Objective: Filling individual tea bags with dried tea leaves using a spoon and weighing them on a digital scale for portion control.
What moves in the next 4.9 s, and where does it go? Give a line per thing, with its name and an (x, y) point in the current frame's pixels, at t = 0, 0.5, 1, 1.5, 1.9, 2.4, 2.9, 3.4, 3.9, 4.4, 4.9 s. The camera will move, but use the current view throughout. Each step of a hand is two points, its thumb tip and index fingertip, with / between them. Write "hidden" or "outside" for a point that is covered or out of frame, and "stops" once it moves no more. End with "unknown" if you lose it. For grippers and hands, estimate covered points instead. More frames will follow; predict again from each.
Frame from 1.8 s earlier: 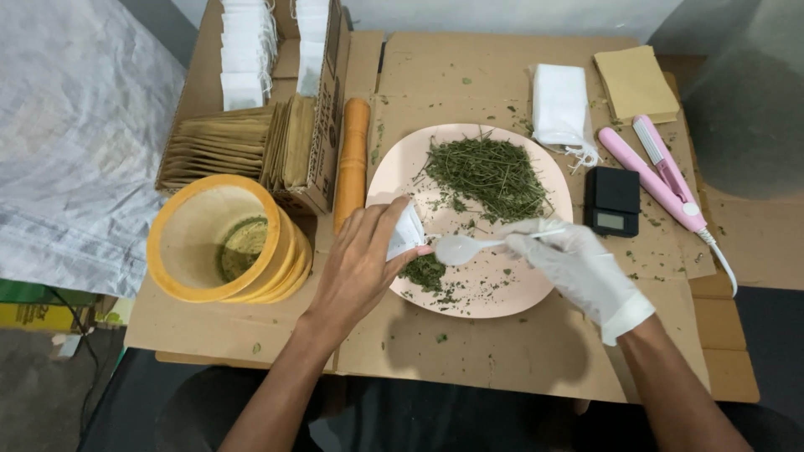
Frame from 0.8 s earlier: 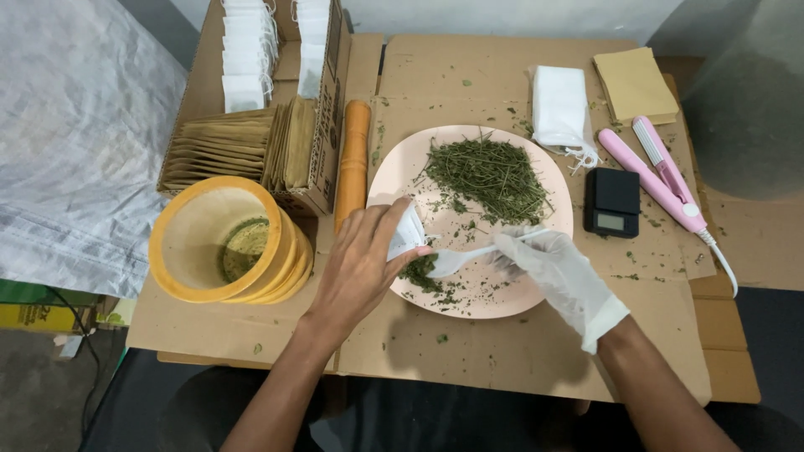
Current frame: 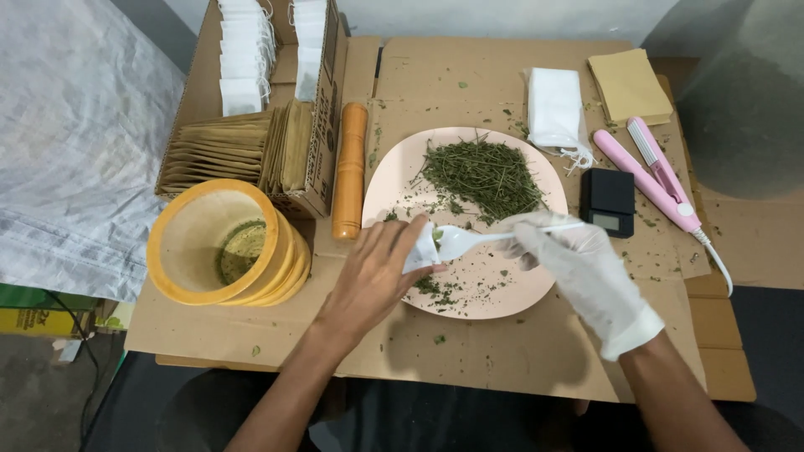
white plastic spoon: (492, 237) (483, 258) (504, 235) (497, 251) (467, 257) (494, 232) (483, 255) (489, 260) (485, 250) (474, 264) (473, 262)
white drawstring tea bag: (421, 249) (423, 245) (421, 245) (398, 229) (400, 230) (401, 234) (436, 259) (430, 254) (433, 254) stops
left hand: (437, 271)/(429, 218) (442, 274)/(421, 214) (441, 272)/(418, 210) (415, 243)/(398, 196) (417, 249)/(401, 198) (420, 252)/(404, 199) (442, 283)/(445, 234) (388, 267)/(433, 222) (422, 276)/(427, 224) (421, 263)/(432, 225) (425, 270)/(425, 218)
right hand: (514, 230)/(499, 229) (496, 280)/(480, 254) (519, 244)/(498, 229) (510, 239)/(503, 238) (475, 247)/(470, 249) (522, 222)/(507, 222) (492, 257)/(482, 251) (501, 275)/(488, 253) (478, 246)/(484, 244) (468, 279)/(460, 259) (470, 271)/(469, 268)

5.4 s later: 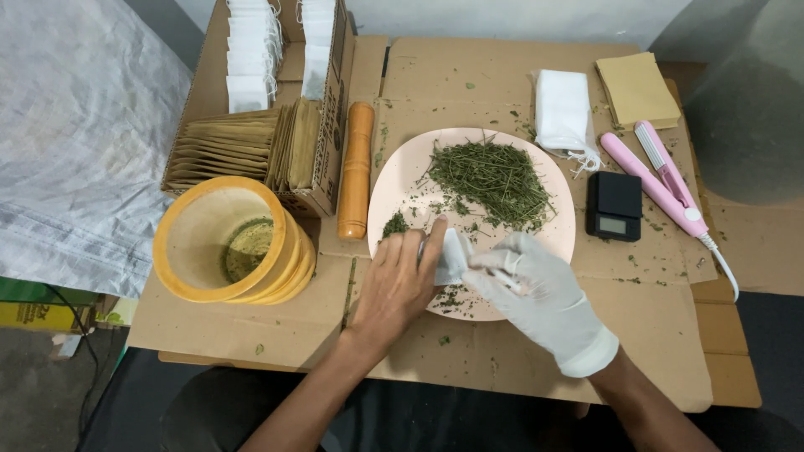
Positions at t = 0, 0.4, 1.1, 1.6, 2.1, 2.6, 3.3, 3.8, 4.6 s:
white plastic spoon: (482, 264) (492, 259) (495, 239) (493, 237) (473, 261) (500, 238) (489, 235) (498, 238) (512, 228)
white drawstring tea bag: (450, 257) (430, 244) (407, 230) (404, 239) (407, 246) (404, 242) (396, 243) (410, 246) (409, 237)
left hand: (437, 264)/(444, 224) (423, 263)/(419, 210) (428, 253)/(396, 188) (419, 268)/(407, 200) (444, 281)/(408, 204) (432, 266)/(416, 208) (420, 266)/(412, 212) (434, 274)/(422, 213) (429, 255)/(418, 203)
right hand: (470, 269)/(472, 260) (487, 267)/(483, 260) (500, 244)/(496, 225) (514, 238)/(506, 229) (486, 269)/(478, 251) (512, 242)/(507, 230) (510, 232)/(501, 225) (523, 236)/(514, 223) (542, 236)/(525, 235)

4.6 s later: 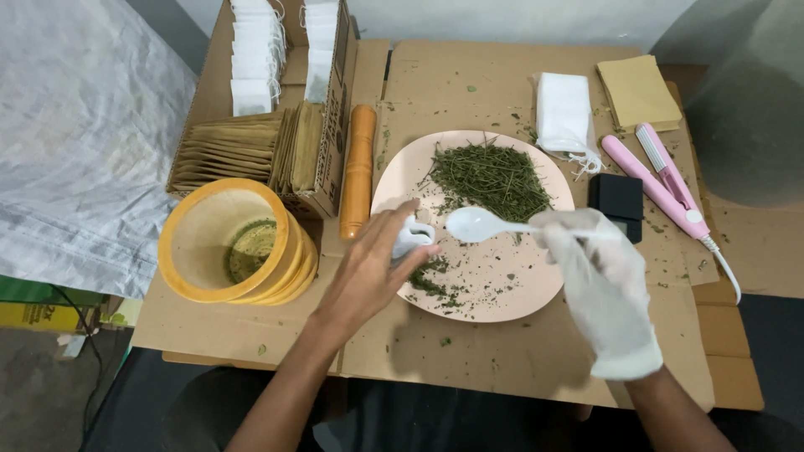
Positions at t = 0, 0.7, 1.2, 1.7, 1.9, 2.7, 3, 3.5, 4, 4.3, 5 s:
white plastic spoon: (515, 227) (473, 247) (511, 223) (512, 225) (502, 250) (501, 257) (503, 256) (505, 259) (497, 262) stops
white drawstring tea bag: (412, 236) (403, 232) (413, 236) (415, 237) (398, 228) (466, 254) (475, 249) (485, 254) (498, 251) (483, 261) (445, 225)
left hand: (433, 253)/(421, 202) (432, 253)/(409, 190) (431, 259)/(416, 202) (435, 258)/(420, 205) (424, 231)/(414, 208) (455, 246)/(460, 235) (456, 259)/(464, 253) (456, 261)/(463, 258) (418, 234)/(432, 229) (472, 289)/(468, 262) (434, 236)/(437, 238)
right hand: (545, 236)/(528, 235) (481, 236)/(481, 239) (543, 220)/(532, 219) (545, 224)/(534, 220) (515, 257)/(513, 247) (469, 268)/(479, 260) (481, 262)/(486, 250) (475, 283)/(482, 250) (468, 269)/(471, 233) (460, 290)/(463, 258) (640, 244)/(640, 229)

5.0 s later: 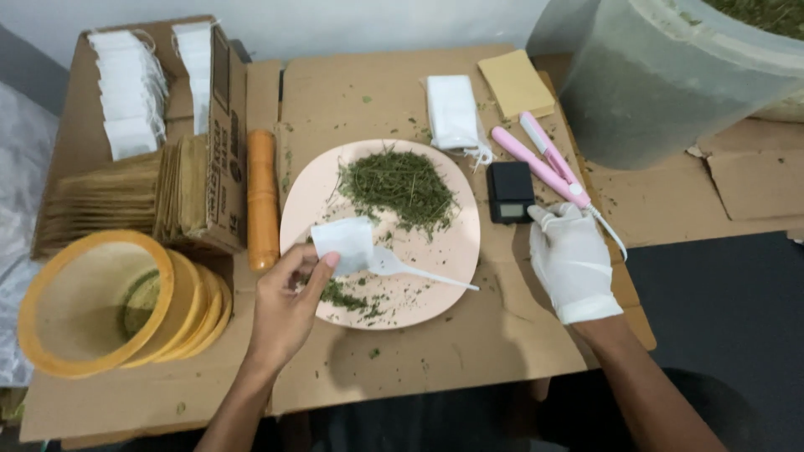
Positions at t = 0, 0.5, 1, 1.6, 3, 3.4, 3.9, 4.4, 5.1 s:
white drawstring tea bag: (344, 244) (365, 257) (413, 283) (405, 268) (403, 259) (414, 281) (519, 177) stops
left hand: (334, 257)/(340, 257) (350, 273)/(360, 266) (393, 305)/(399, 283) (376, 287)/(380, 281) (377, 295)/(379, 284) (385, 298)/(391, 289) (363, 290)/(366, 268) (338, 272)/(332, 244) (343, 273)/(333, 243)
right hand: (534, 225)/(532, 212) (524, 222)/(516, 201) (403, 303)/(391, 276) (384, 295)/(384, 267) (374, 290)/(381, 270) (417, 266)/(419, 247) (532, 166)/(574, 145) (562, 192)/(556, 178) (539, 195)/(542, 175)

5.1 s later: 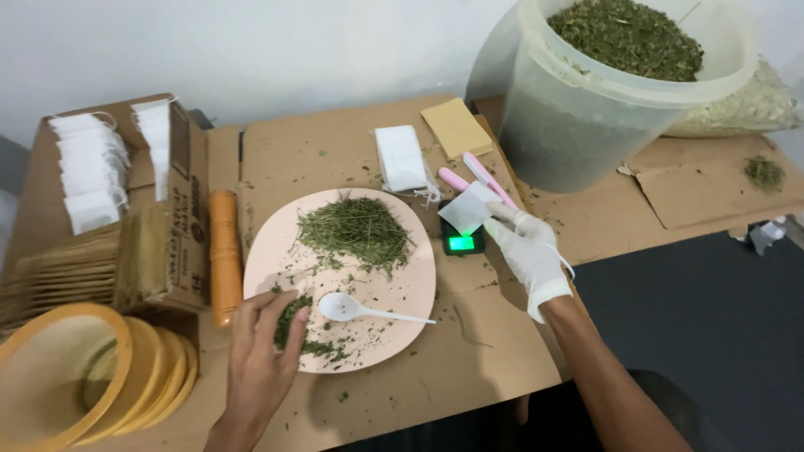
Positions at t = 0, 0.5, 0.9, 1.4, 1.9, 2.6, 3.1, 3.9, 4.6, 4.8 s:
white drawstring tea bag: (469, 208) (316, 241) (89, 170) (106, 213) (108, 210) (107, 215) (100, 214) (96, 213) stops
left hand: (306, 319)/(294, 291) (304, 269)/(255, 195) (89, 166)/(72, 156) (76, 204)/(63, 196) (91, 234)/(68, 145) (90, 236)/(87, 157) (100, 238)/(81, 163) (156, 228)/(147, 203) (399, 183)/(399, 178) (404, 178)/(405, 175)
right hand: (487, 225)/(488, 206) (305, 252)/(324, 178) (90, 196)/(77, 99) (117, 209)/(122, 198) (110, 228)/(124, 203) (123, 235)/(143, 215) (113, 235)/(131, 210) (197, 202)/(214, 191) (420, 195)/(418, 181) (420, 189)/(427, 173)

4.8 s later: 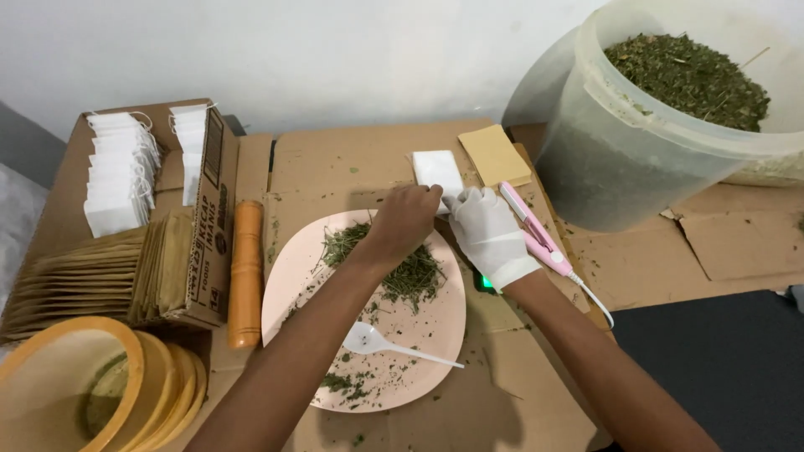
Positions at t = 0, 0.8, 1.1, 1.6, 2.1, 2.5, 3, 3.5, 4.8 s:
white drawstring tea bag: hidden (436, 199) (443, 209) (354, 350) (352, 362) (356, 364) (353, 371) (354, 371) (343, 355)
left hand: (432, 206)/(432, 203) (432, 210)/(443, 188) (445, 249)/(441, 171) (381, 355)/(362, 326) (372, 359)/(362, 329) (374, 368)/(358, 338) (364, 367)/(358, 343) (359, 366)/(354, 344) (351, 353)/(338, 306)
right hand: (447, 218)/(456, 202) (441, 214)/(440, 204) (466, 218)/(463, 203) (372, 346)/(374, 329) (372, 360)/(374, 350) (381, 354)/(377, 348) (373, 360)/(370, 353) (448, 276)/(440, 265) (418, 226)/(422, 251)

